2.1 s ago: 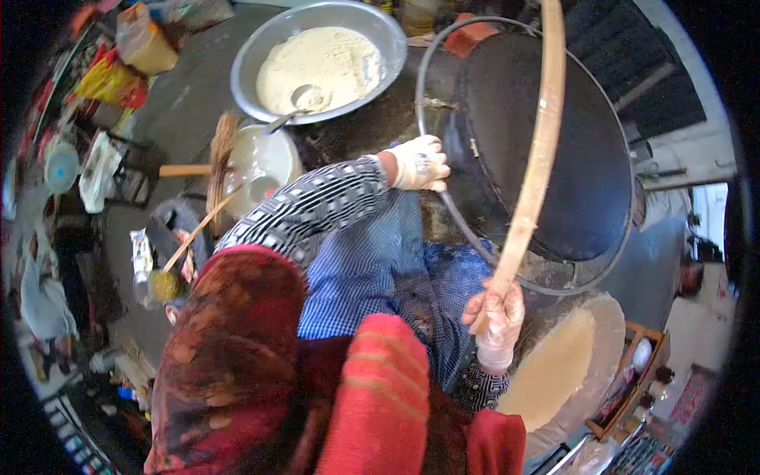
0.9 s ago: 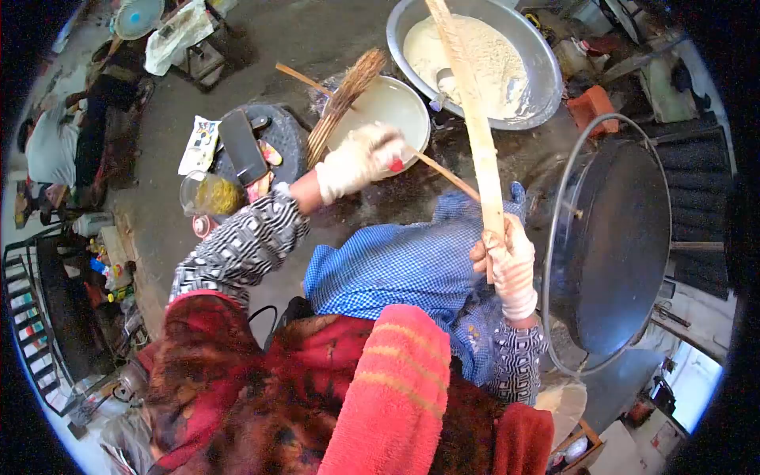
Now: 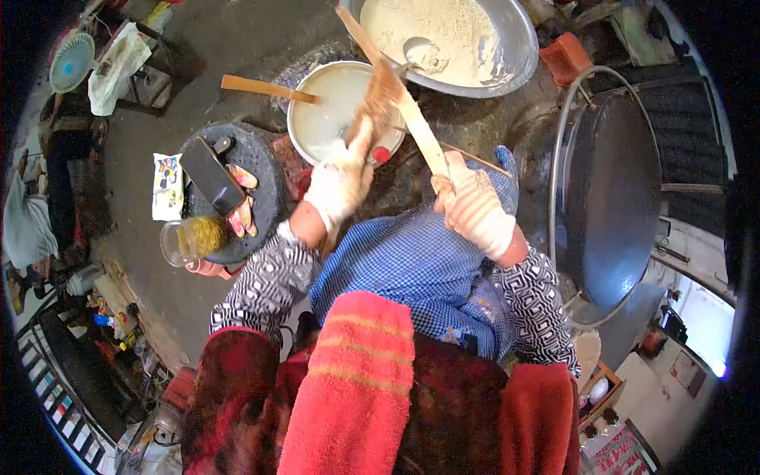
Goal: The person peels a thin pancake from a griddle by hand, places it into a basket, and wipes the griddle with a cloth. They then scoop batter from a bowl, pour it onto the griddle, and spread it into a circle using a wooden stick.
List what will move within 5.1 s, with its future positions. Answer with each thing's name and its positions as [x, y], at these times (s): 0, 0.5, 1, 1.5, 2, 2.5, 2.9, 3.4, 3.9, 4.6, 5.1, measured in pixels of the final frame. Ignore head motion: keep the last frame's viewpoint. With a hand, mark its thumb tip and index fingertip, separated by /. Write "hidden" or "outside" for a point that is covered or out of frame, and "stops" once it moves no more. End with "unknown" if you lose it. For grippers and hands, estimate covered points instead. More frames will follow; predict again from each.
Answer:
long curved wooden spreading stick: [407, 107] [381, 94] [417, 146] [429, 151] [444, 129] [518, 134] [629, 199] [629, 226] [612, 311] [585, 313] [622, 318]
straw bundle brush: [362, 137] [387, 156] [381, 153] [329, 127] [295, 93] [304, 84] [296, 88] stops
metal ladle with blue handle: [410, 64] [410, 64] [410, 64] [410, 64] [410, 64] [410, 64] [424, 72] [454, 44] [452, 71] [466, 103] [529, 99]
left hand: [364, 170]/[364, 124] [374, 212]/[373, 165] [362, 197]/[389, 160] [340, 170]/[325, 123] [316, 115]/[298, 79] [358, 72]/[348, 49] [441, 81]/[437, 87] [448, 72]/[445, 56] [443, 93]/[445, 83] [455, 114]/[452, 124] [516, 110]/[512, 131]
right hand: [427, 188]/[435, 179] [430, 186]/[435, 177] [443, 236]/[446, 229] [487, 260]/[491, 241] [473, 256]/[487, 257] [482, 205]/[474, 202] [562, 225]/[560, 226] [561, 263]/[559, 261] [573, 312]/[563, 311] [533, 332]/[530, 328] [576, 321]/[575, 317]

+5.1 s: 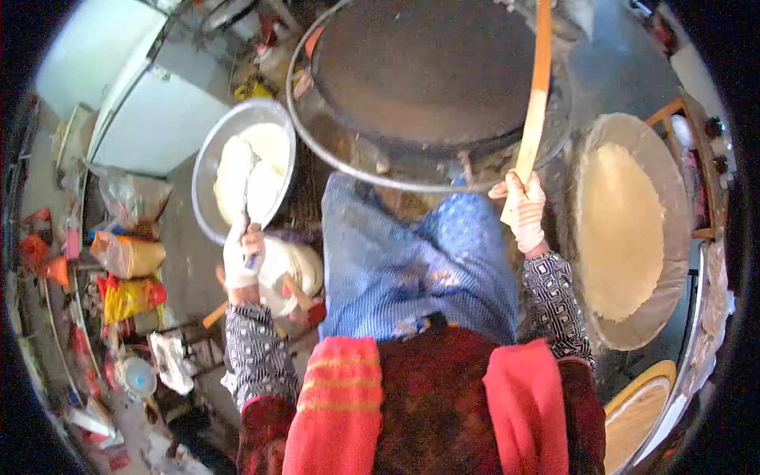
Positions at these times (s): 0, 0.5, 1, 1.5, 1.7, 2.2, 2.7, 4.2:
long curved wooden spreading stick: [540, 95] [545, 83] [537, 87] [436, 129] [461, 101] [443, 107] [434, 109] [492, 99]
metal ladle with blue handle: [247, 190] [413, 100] [424, 120] [253, 214] [261, 218] stops
round black griddle with metal turning ring: [425, 65] [425, 65] [425, 65] [425, 65] [425, 65] [429, 62] [426, 73] [428, 87]
left hand: [239, 216]/[247, 226] [397, 165]/[389, 124] [375, 183]/[392, 160] [264, 237]/[256, 226] [276, 237]/[264, 221] [433, 205]/[424, 181] [428, 213]/[422, 184] [406, 203]/[401, 180]
right hand: [511, 174]/[509, 173] [524, 144]/[526, 147] [511, 151]/[518, 146] [486, 197]/[496, 196] [498, 169]/[507, 175] [493, 171]/[503, 172] [486, 172]/[501, 173] [534, 162]/[545, 168]

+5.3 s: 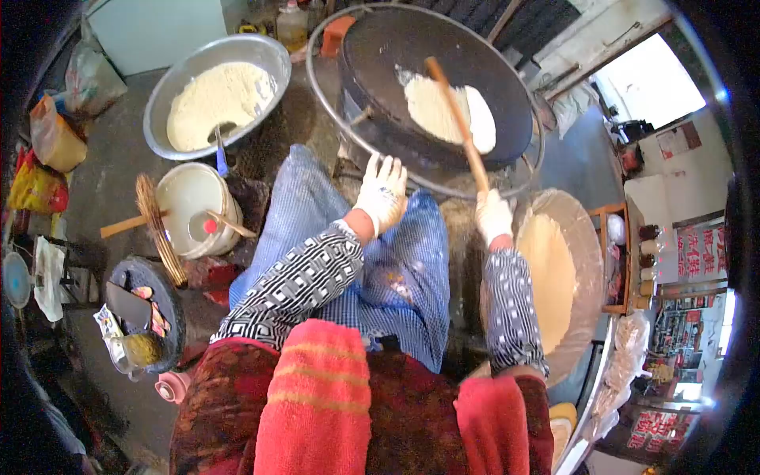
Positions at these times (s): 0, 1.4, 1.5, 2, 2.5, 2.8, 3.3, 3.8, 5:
long curved wooden spreading stick: [461, 123] [481, 119] [482, 127] [485, 119] [487, 130] [485, 127] [475, 125] stops
round black griddle with metal turning ring: [433, 85] [446, 85] [447, 83] [447, 83] [439, 88] [434, 88] [430, 106] [427, 101] [432, 87]
left hand: [403, 198]/[401, 168] [351, 141]/[348, 119] [382, 167]/[383, 157] [375, 176]/[376, 149] [348, 149]/[345, 122] [391, 184]/[392, 161] [366, 165]/[369, 147] [341, 139]/[339, 122] [340, 140]/[341, 121]
right hand: [482, 192]/[490, 201] [496, 187]/[501, 193] [496, 191]/[502, 198] [496, 180]/[502, 185] [499, 192]/[506, 198] [497, 186]/[505, 192] [490, 187]/[498, 196] [491, 184]/[499, 193] [487, 181]/[495, 190]

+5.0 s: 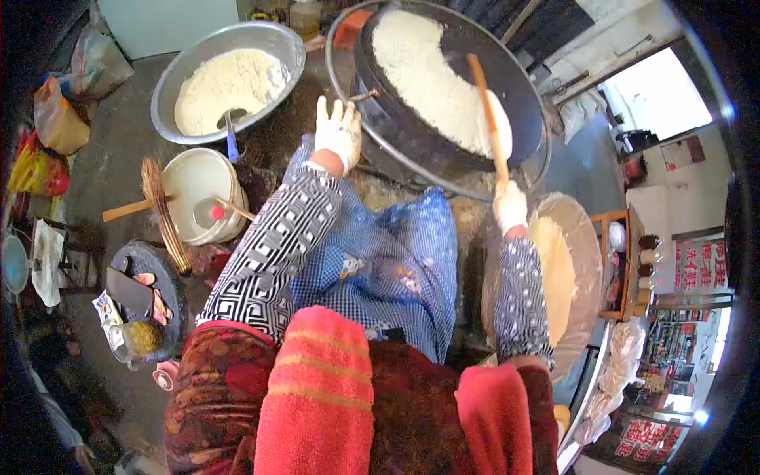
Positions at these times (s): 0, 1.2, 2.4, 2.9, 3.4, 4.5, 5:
long curved wooden spreading stick: [490, 122] [494, 122] [496, 126] [498, 131] [468, 125] [503, 126] [499, 130]
round black griddle with metal turning ring: [449, 85] [462, 84] [450, 88] [443, 100] [452, 89] [472, 86] [477, 88]
left hand: [356, 132]/[358, 113] [361, 143]/[362, 120] [362, 140]/[358, 117] [385, 163]/[389, 143] [368, 148]/[370, 125] [381, 168]/[380, 141] [413, 185]/[416, 159]

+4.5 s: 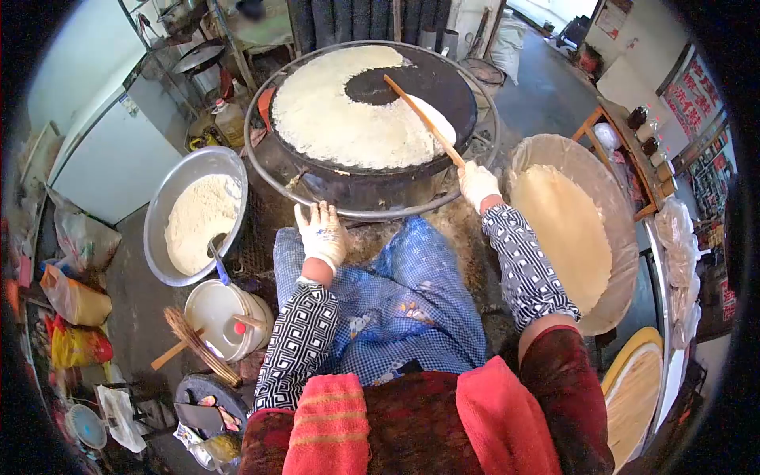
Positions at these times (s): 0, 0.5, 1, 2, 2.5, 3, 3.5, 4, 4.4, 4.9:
long curved wooden spreading stick: [425, 121] [425, 128] [405, 126] [434, 124] [414, 130] [420, 122] [419, 118] [416, 132] [429, 124] [431, 127]
round black griddle with metal turning ring: [372, 109] [371, 112] [363, 113] [379, 109] [367, 116] [337, 134] [345, 135] [357, 119] [369, 110] [370, 107]
left hand: [342, 229]/[328, 206] [372, 229]/[361, 206] [354, 231]/[343, 209] [369, 234]/[353, 210] [334, 222]/[322, 204] [308, 210]/[300, 206] [361, 221]/[359, 218] [334, 223]/[328, 205] [319, 223]/[304, 201] [368, 232]/[358, 207]

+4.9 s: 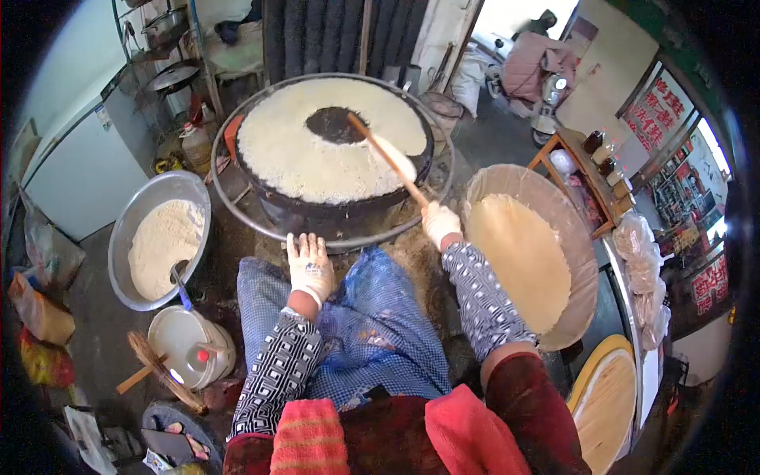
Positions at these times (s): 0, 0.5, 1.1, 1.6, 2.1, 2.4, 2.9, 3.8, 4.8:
long curved wooden spreading stick: [389, 160] [363, 174] [356, 174] [394, 223] [358, 191] [372, 175] [375, 169] [370, 150] [354, 161]
round black griddle with metal turning ring: [332, 140] [331, 146] [332, 146] [334, 140] [344, 138] [337, 142] [344, 137] [301, 137] [313, 154]
left hand: [328, 261]/[318, 237] [293, 250]/[284, 233] [320, 257]/[316, 236] [318, 256]/[310, 235] [295, 253]/[287, 229] [269, 243]/[262, 223] [320, 255]/[310, 229] [253, 229]/[247, 216] [293, 249]/[286, 231]
right hand: [421, 210]/[430, 212] [412, 218]/[421, 218] [404, 222]/[413, 224] [453, 278]/[462, 270] [423, 226]/[432, 227] [426, 223]/[435, 223] [422, 212]/[430, 217] [418, 194]/[426, 193] [412, 201]/[422, 199]

